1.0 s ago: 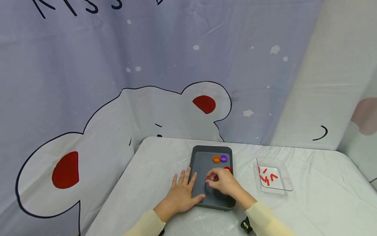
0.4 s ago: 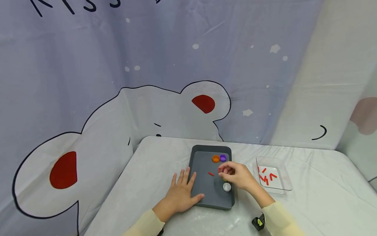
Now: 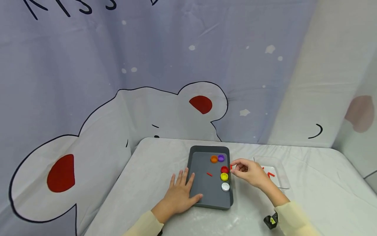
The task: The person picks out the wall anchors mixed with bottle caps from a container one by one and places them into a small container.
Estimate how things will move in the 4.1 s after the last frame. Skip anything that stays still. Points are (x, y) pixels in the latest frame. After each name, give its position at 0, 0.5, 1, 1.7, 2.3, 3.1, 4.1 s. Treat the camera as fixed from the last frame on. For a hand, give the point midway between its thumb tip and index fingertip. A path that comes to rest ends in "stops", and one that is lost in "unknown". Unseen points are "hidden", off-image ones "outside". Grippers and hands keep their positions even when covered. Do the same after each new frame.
red wall anchor: (231, 167) (245, 164) (260, 163) (275, 167) (274, 179) stops
right hand: (229, 169) (242, 165) (256, 164) (271, 168) (268, 164) (227, 165) (207, 172)

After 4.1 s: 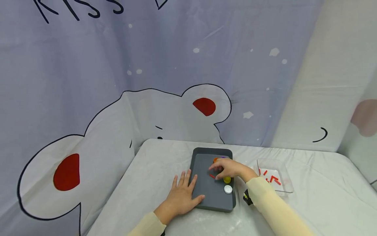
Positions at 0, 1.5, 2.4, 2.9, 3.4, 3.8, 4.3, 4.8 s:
red wall anchor: (212, 176) (211, 171) (223, 163) (236, 163) (246, 163) (263, 162) (276, 166) (278, 172)
right hand: (210, 174) (208, 171) (220, 164) (232, 164) (242, 164) (259, 163) (273, 167) (274, 171)

